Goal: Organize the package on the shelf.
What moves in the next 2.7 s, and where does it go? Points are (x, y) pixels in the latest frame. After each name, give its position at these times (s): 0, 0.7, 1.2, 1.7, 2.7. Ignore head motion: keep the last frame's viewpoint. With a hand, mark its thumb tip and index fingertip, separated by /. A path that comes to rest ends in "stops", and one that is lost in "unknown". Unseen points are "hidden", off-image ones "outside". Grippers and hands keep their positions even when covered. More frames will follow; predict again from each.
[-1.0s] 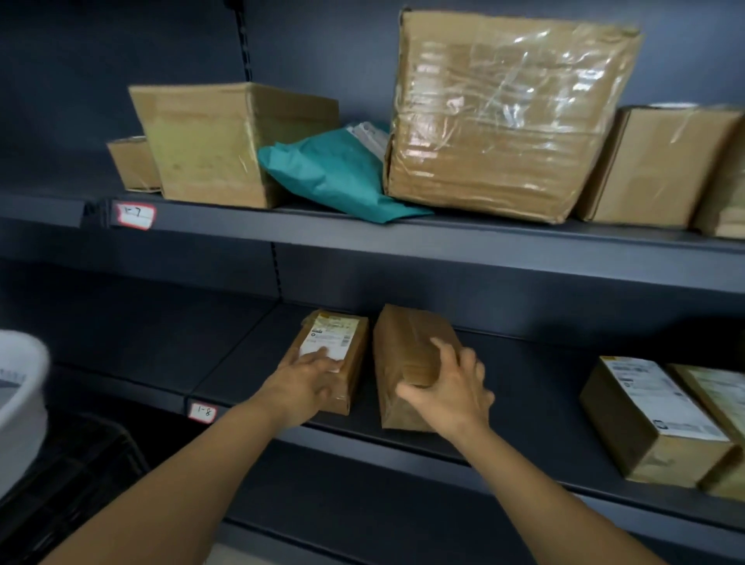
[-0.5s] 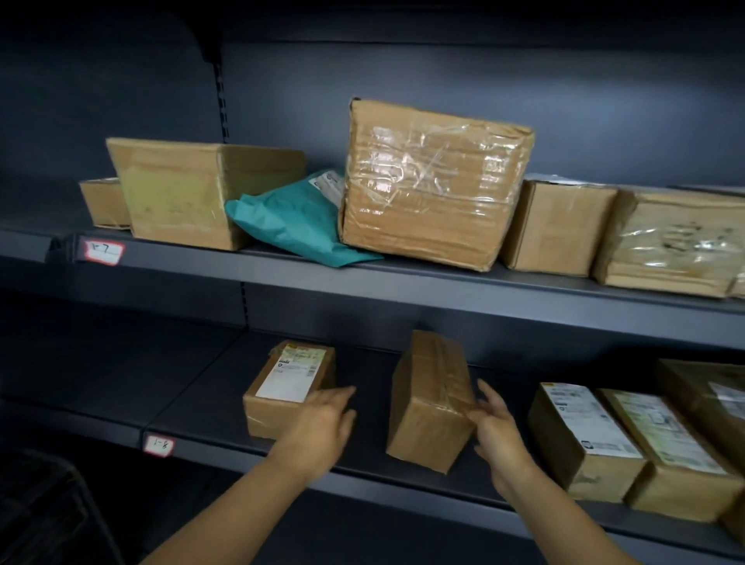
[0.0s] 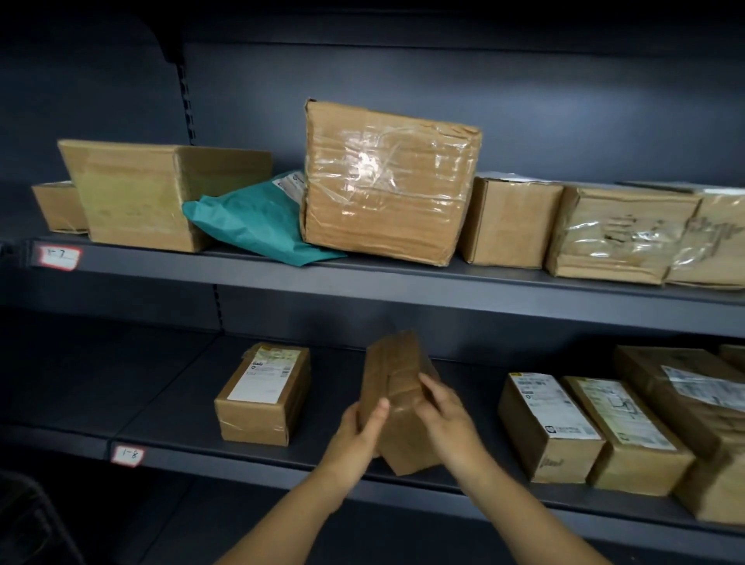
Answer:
brown taped cardboard box with white shipping label: (403, 402) (375, 390) (382, 397) (383, 407) (432, 416)
left hand: (393, 396)/(368, 395) (324, 384)/(360, 414) (340, 386)/(350, 407) (360, 408)/(356, 382) (288, 412)/(268, 382)
right hand: (416, 396)/(412, 371) (424, 390)/(439, 375) (417, 390)/(438, 378) (402, 396)/(407, 389) (398, 420)/(438, 383)

